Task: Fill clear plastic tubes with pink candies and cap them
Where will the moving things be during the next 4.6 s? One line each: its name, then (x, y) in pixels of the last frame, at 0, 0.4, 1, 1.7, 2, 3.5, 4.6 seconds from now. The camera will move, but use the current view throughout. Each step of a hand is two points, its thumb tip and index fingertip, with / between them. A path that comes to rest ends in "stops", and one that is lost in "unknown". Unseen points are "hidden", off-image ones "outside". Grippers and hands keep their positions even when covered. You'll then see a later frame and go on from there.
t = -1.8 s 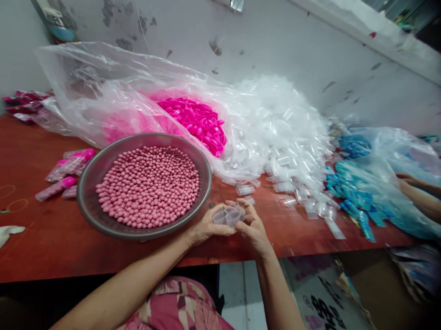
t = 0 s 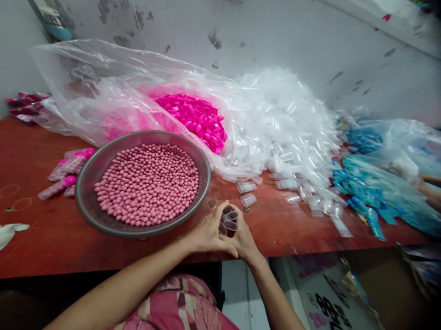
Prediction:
bunch of clear plastic tubes: (229, 222) (223, 213) (178, 181) (121, 187) (119, 183) (141, 164) hidden
left hand: (238, 253)/(231, 201) (237, 232)/(227, 200) (189, 196)/(177, 159) (93, 187)/(93, 164) (93, 187)/(92, 166) (129, 163)/(131, 143) (149, 180)/(156, 172)
right hand: (219, 231)/(230, 205) (213, 233)/(225, 204) (174, 206)/(174, 173) (137, 192)/(133, 196) (133, 196)/(125, 190) (147, 152)/(143, 139) (222, 138)/(221, 139)

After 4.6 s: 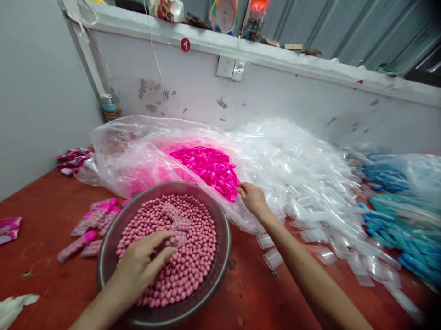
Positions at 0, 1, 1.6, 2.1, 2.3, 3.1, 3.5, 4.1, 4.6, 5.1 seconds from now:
clear plastic tube: (175, 240) (152, 243) (150, 251) (154, 255) (154, 256) hidden hidden hidden hidden hidden
clear plastic tube: (181, 224) hidden hidden hidden hidden (166, 245) (170, 239) (161, 245) stops
pink plastic cap: (239, 189) (161, 235) (159, 239) (165, 250) (163, 249) hidden hidden hidden hidden hidden
left hand: (173, 246)/(178, 233) (161, 247)/(171, 232) (153, 245)/(165, 230) (158, 255)/(166, 235) (158, 254)/(166, 236) unknown
right hand: (238, 188)/(236, 188) (168, 240)/(157, 228) (168, 248)/(161, 230) (174, 230)/(167, 233) (165, 238)/(162, 235) (166, 230)/(168, 226) (170, 248)/(169, 237) (190, 224)/(190, 211) (235, 170)/(232, 171) (227, 164)/(226, 165)

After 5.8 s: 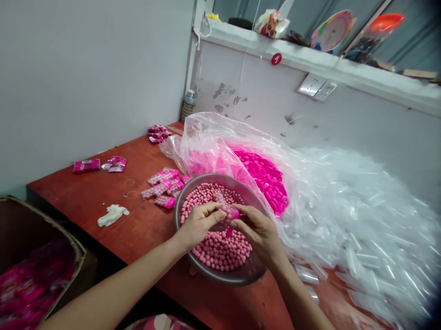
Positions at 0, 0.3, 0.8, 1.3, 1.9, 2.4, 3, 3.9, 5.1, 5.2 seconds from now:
clear plastic tube: (223, 218) (223, 218) (223, 233) (221, 234) (220, 231) (211, 217) (219, 225) (176, 179) hidden hidden
clear plastic tube: (225, 212) (225, 212) (225, 212) (225, 212) (225, 212) (225, 212) (225, 212) (225, 212) (226, 218) (228, 221)
pink plastic cap: (234, 215) (235, 215) (232, 234) (229, 235) (227, 233) (222, 206) (229, 222) (184, 172) hidden hidden
left hand: (227, 212)/(231, 209) (228, 220)/(234, 221) (224, 232)/(227, 242) (222, 235)/(222, 246) (222, 231)/(224, 242) (216, 209)/(223, 204) (221, 223)/(230, 216) (180, 177)/(180, 169) (232, 218)/(238, 213) (233, 222)/(239, 217)
right hand: (234, 221)/(233, 206) (241, 221)/(233, 202) (237, 240)/(223, 221) (234, 243)/(220, 223) (233, 240)/(219, 219) (233, 218)/(229, 195) (230, 219)/(221, 218) (232, 202)/(232, 204) (237, 224)/(231, 210) (236, 231)/(234, 219)

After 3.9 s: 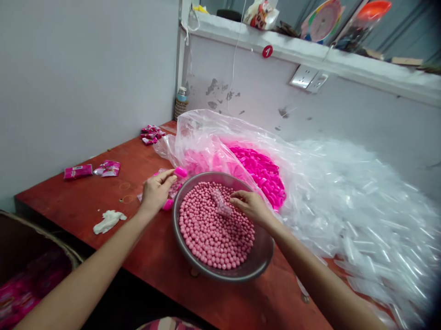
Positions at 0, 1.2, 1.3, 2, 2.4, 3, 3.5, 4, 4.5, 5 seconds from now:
clear plastic tube: (225, 210) (230, 216) (233, 220) (220, 215) (219, 207) (219, 207) (217, 207) (217, 208) (218, 210) (217, 207)
pink plastic cap: hidden hidden hidden hidden hidden hidden (261, 189) (233, 210) stops
left hand: (176, 178)/(176, 169) (231, 216)/(237, 210) (233, 220)/(238, 214) (227, 211)/(228, 204) (223, 204)/(222, 197) (221, 207)/(225, 196) (224, 205)/(224, 199) (224, 210)/(223, 202) (226, 215)/(227, 207) (223, 208)/(225, 199)
right hand: (231, 199)/(230, 201) (236, 221)/(230, 208) (236, 229)/(234, 217) (243, 243)/(241, 234) (282, 181)/(277, 181) (282, 183)/(279, 185) (260, 192)/(259, 194) (243, 221)/(240, 226) (239, 202)/(236, 201) (241, 198)/(237, 199)

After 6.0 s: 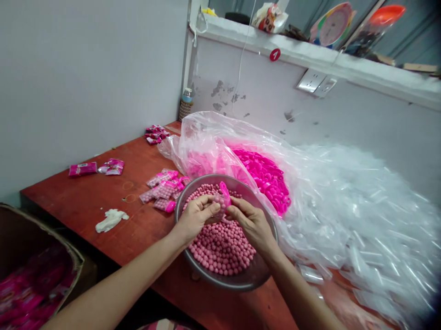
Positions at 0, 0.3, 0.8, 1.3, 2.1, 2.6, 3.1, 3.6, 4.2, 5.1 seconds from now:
clear plastic tube: (217, 208) (221, 211) (220, 217) (228, 223) (221, 212) (218, 209) (214, 209) (167, 183) hidden hidden
clear plastic tube: hidden hidden hidden hidden hidden hidden hidden (225, 216) (215, 213) (238, 225)
pink plastic cap: (225, 195) (241, 193) (227, 210) (238, 219) (224, 200) (220, 198) (217, 199) (171, 176) hidden hidden
left hand: (223, 204)/(224, 202) (226, 211)/(229, 203) (228, 219)/(233, 219) (234, 227)/(241, 228) (222, 209)/(227, 208) (219, 207)/(223, 205) (219, 208)/(222, 208) (176, 174)/(174, 165) (206, 202)/(208, 187) (235, 226)/(241, 216)
right hand: (229, 208)/(223, 197) (242, 205)/(237, 192) (234, 221)/(232, 219) (235, 230)/(223, 203) (220, 219)/(227, 194) (216, 218)/(221, 190) (213, 219)/(217, 189) (227, 219)/(227, 211) (213, 216)/(214, 216) (240, 240)/(236, 218)

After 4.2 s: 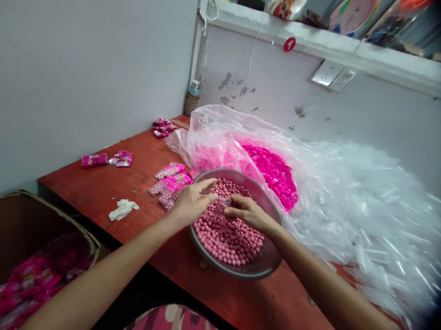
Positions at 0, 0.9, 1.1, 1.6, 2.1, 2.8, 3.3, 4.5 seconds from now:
clear plastic tube: (225, 206) (248, 218) (245, 215) (238, 207) (232, 201) (237, 213) stops
pink plastic cap: hidden hidden hidden (293, 174) (247, 204) (248, 209) (250, 211) (246, 215)
left hand: (218, 195)/(219, 180) (246, 219)/(251, 209) (246, 213)/(248, 206) (241, 207)/(243, 201) (237, 197)/(237, 193) (245, 212)/(247, 211) (243, 212)/(250, 211) (242, 215)/(248, 219)
right hand: (223, 209)/(223, 209) (251, 232)/(247, 211) (283, 201)/(278, 192) (290, 174)/(291, 174) (254, 211)/(257, 206) (251, 217)/(251, 210) (253, 216)/(257, 209) (252, 222)/(240, 203)

